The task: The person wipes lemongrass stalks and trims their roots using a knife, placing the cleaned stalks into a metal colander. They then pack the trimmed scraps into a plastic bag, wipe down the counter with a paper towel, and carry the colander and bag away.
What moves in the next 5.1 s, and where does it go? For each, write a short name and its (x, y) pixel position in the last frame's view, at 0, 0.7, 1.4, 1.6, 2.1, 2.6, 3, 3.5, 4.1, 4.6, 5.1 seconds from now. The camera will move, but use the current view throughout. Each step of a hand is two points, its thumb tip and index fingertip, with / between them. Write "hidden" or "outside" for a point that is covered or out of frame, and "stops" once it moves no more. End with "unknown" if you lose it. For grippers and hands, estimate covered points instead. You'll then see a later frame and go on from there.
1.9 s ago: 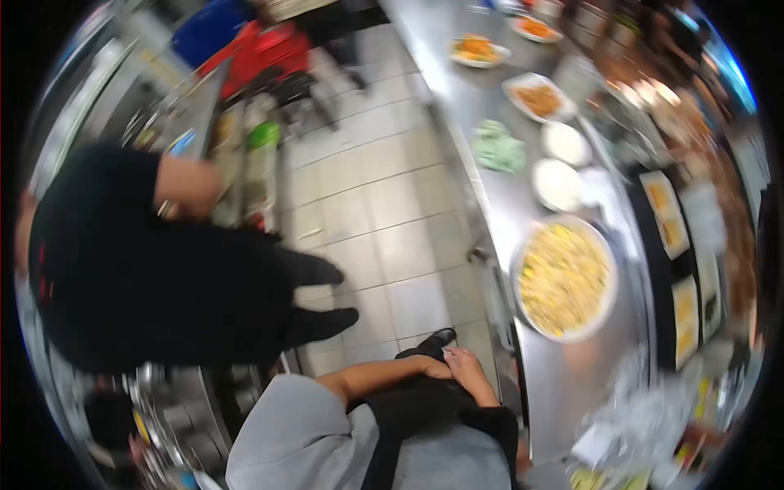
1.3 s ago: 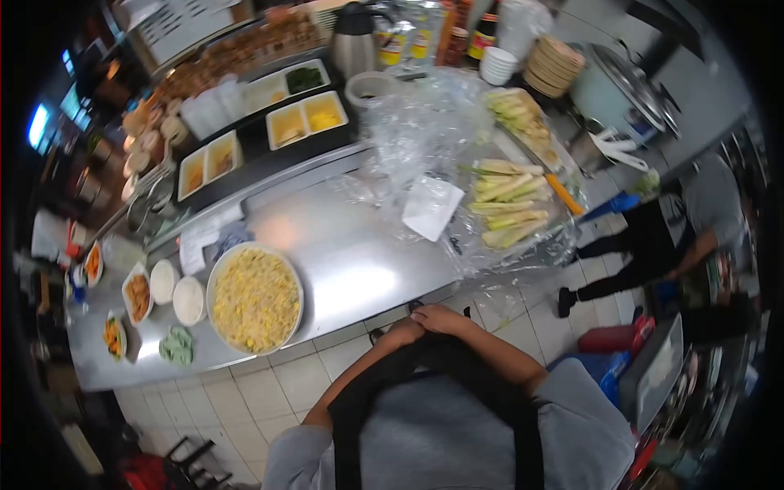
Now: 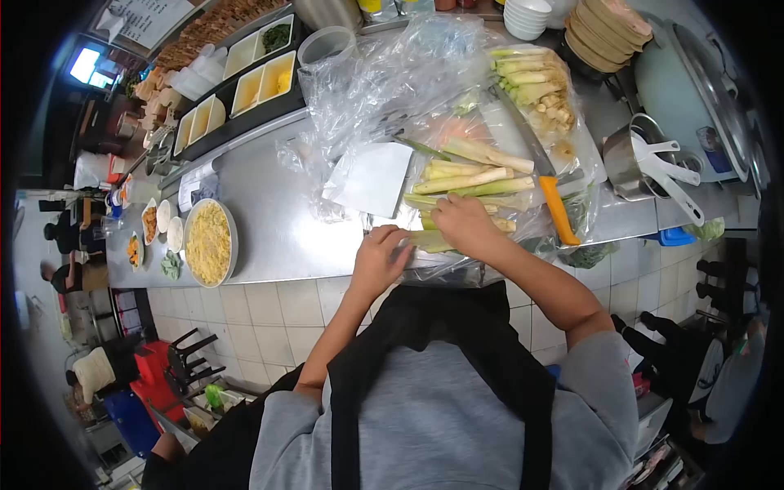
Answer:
peeled white and green lemongrass stalk: hidden (499, 132) (502, 146) (489, 160) (528, 151) (505, 165) (515, 186) (530, 179) (500, 173) stops
left hand: (407, 247)/(408, 234) (484, 141)/(481, 129) (455, 130)/(444, 129) (445, 119)/(440, 112) (488, 131)/(487, 118) (483, 135)/(484, 131) (498, 147)/(500, 142) (457, 149)/(467, 122) (475, 127)/(475, 130) (472, 124)/(476, 124) (473, 119)/(479, 113)
right hand: (445, 224)/(444, 221) (506, 137)/(512, 110) (531, 153)/(538, 145) (502, 181)/(513, 171) (550, 175)/(565, 163) (513, 197)/(518, 205) (524, 219)/(522, 230) (548, 209)/(528, 217) (520, 198)/(504, 211) (518, 202)/(512, 215) (519, 195)/(500, 208)

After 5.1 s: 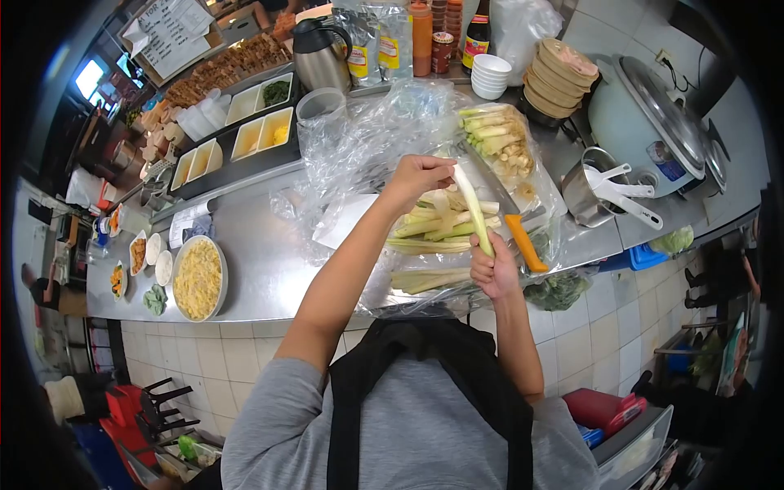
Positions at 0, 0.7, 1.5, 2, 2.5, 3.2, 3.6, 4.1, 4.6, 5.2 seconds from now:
peeled white and green lemongrass stalk: (473, 208) (472, 205) (470, 204) (457, 207) (462, 210) (467, 218) (472, 181) stops
white paper towel: (343, 219) (343, 219) (343, 219) (343, 219) (343, 219) (343, 219) (368, 221) (439, 141) (438, 140) (490, 156)
knife with orange handle: (506, 205) (506, 205) (506, 205) (506, 205) (506, 205) (506, 205) (506, 205) (519, 190) (533, 193) (508, 197)
left hand: (451, 168)/(455, 164) (450, 170)/(454, 159) (454, 174)/(454, 160) (443, 179)/(446, 183) (433, 184)/(431, 186) (434, 195)/(445, 183) (356, 231)/(360, 216) (421, 168)/(428, 156) (426, 158)/(427, 150) (489, 176)/(483, 166)
right hand: (491, 228)/(475, 240) (491, 226)/(474, 239) (486, 225)/(468, 235) (471, 227)/(451, 237) (478, 232)/(470, 237) (490, 231)/(480, 241) (468, 219)/(483, 196) (511, 243)/(514, 227) (536, 249)/(544, 227) (505, 255)/(519, 233)

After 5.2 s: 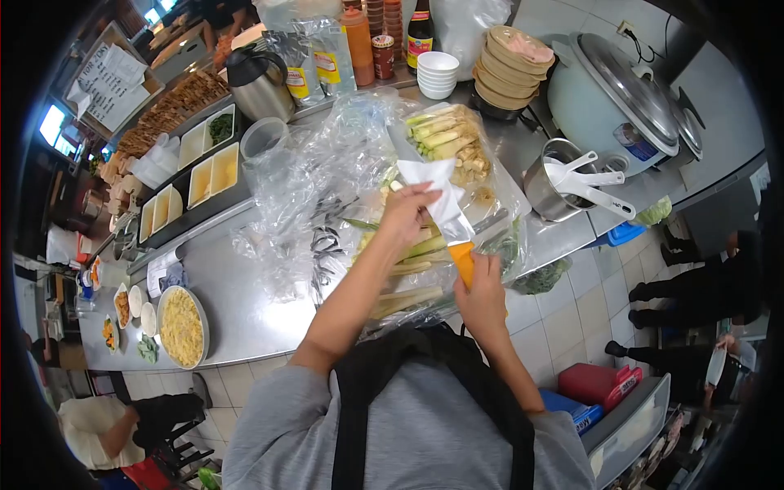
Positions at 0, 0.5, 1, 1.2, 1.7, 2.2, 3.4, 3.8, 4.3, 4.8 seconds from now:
white paper towel: (431, 185) (426, 180) (439, 252) (446, 249) (356, 205) (356, 223) hidden hidden hidden hidden
knife with orange handle: (453, 229) (474, 241) (460, 259) (458, 255) (488, 256) (520, 186) hidden hidden hidden hidden
left hand: (438, 195)/(433, 183) (411, 210)/(421, 192) (438, 254)/(450, 241) (438, 254)/(449, 242) (351, 213)/(362, 187) (339, 225)/(338, 210) (611, 280)/(615, 277) (684, 291)/(682, 288) (718, 265)/(719, 261) (728, 271)/(722, 281)
right hand: (462, 279)/(474, 255) (495, 292)/(501, 270) (497, 279)/(490, 265) (496, 277)/(487, 262) (539, 305)/(543, 279) (522, 226)/(532, 211) (636, 306)/(638, 300) (669, 329)/(669, 325) (696, 336)/(695, 337) (710, 336)/(710, 335)

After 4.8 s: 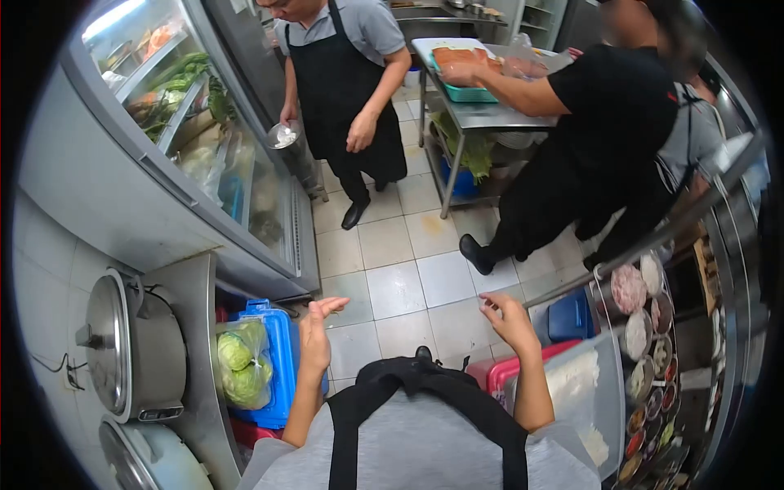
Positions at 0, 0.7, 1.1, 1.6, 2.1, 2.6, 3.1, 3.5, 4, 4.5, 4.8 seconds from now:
round metal colander: hidden hidden hidden hidden hidden hidden (437, 126) (437, 126) (451, 131) (397, 104) (392, 86)
left hand: (307, 301)/(342, 301) (397, 201)/(392, 187) (448, 168)/(444, 156) (416, 141)/(410, 133) (365, 141)/(363, 146) (375, 137)/(378, 155) (378, 96)/(382, 111) (377, 96)/(378, 109) (373, 111)/(372, 123) (333, 120)/(330, 129) (347, 101)/(344, 107)
right hand: (485, 310)/(484, 299) (474, 189)/(472, 181) (440, 158)/(439, 158) (416, 229)/(418, 234) (379, 174)/(385, 178) (388, 131)/(390, 134) (400, 120)/(403, 124) (421, 121)/(420, 125) (449, 133)/(446, 136) (398, 108)/(397, 109) (392, 89)/(392, 93)

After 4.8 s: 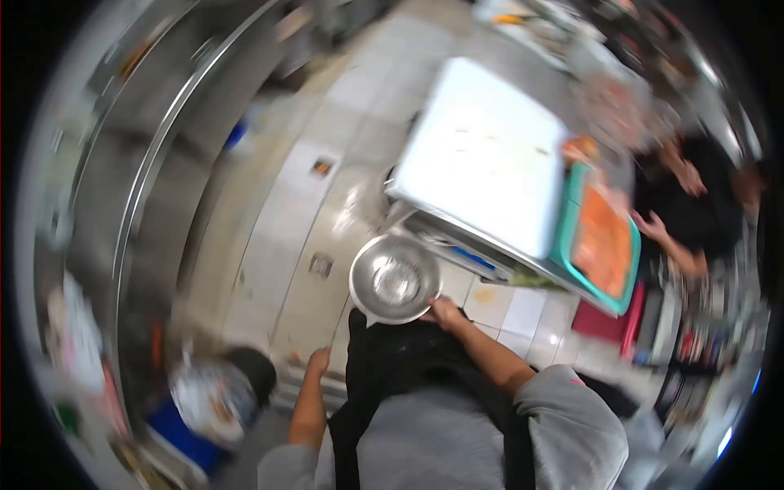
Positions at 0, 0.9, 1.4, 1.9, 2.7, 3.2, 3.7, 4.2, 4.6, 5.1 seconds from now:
round metal colander: (396, 279) (546, 370) (588, 344) (600, 343) (619, 359) (609, 405) (606, 419) (646, 414) (657, 432) (656, 447)
left hand: (329, 346)/(327, 348) (499, 377)/(475, 372) (559, 365)/(551, 356) (634, 326)/(628, 328) (656, 308)/(658, 307) (667, 383)/(666, 387) (648, 378)/(647, 375) (649, 402)/(646, 399) (659, 424)/(657, 425) (660, 439)/(657, 440)
right hand: (426, 298)/(422, 297) (533, 383)/(530, 384) (582, 360)/(576, 363) (598, 353)/(595, 357) (614, 367)/(611, 369) (605, 403)/(601, 403) (602, 422)/(600, 422) (641, 421)/(640, 421) (642, 460)/(639, 462) (633, 473)/(631, 473)

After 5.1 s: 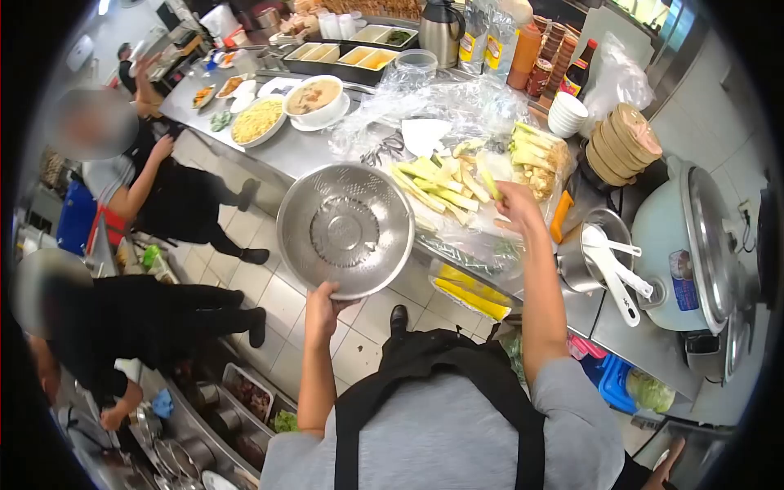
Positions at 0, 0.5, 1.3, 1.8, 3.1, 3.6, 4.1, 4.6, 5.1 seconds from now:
peeled white and green lemongrass stalk: (489, 181) (344, 136) (398, 126) (360, 102) (372, 101) (349, 105) (395, 123) (411, 131) (412, 127)
round metal colander: (345, 230) (347, 143) (390, 138) (356, 114) (384, 120) (345, 117) (393, 141) (410, 148) (414, 143)
pale lemongrass stalk: hidden (436, 176) (414, 134) (380, 110) (407, 120) (368, 115) (418, 146) (433, 153) (436, 148)
pair of lemongrass stalks: hidden (446, 198) (446, 198) (449, 184) (402, 138) (358, 133) (403, 165) (419, 170) (425, 164)
bunch of short cut lemongrass pieces: (532, 147) (532, 147) (532, 147) (532, 147) (532, 147) (532, 147) (531, 142) (534, 142) (523, 131)
left hand: (334, 281)/(342, 270) (326, 179)/(335, 175) (365, 171)/(372, 170) (327, 144)/(337, 144) (348, 139)/(361, 141) (314, 144)/(324, 143) (351, 158)/(363, 159) (371, 165)/(384, 167) (379, 160)/(390, 161)
right hand: (495, 187)/(490, 185) (456, 190)/(459, 183) (477, 173)/(482, 153) (472, 184)/(469, 175) (426, 110)/(434, 101) (464, 188)/(463, 175) (524, 153)/(524, 129) (522, 158)/(518, 136) (536, 128)/(539, 109)

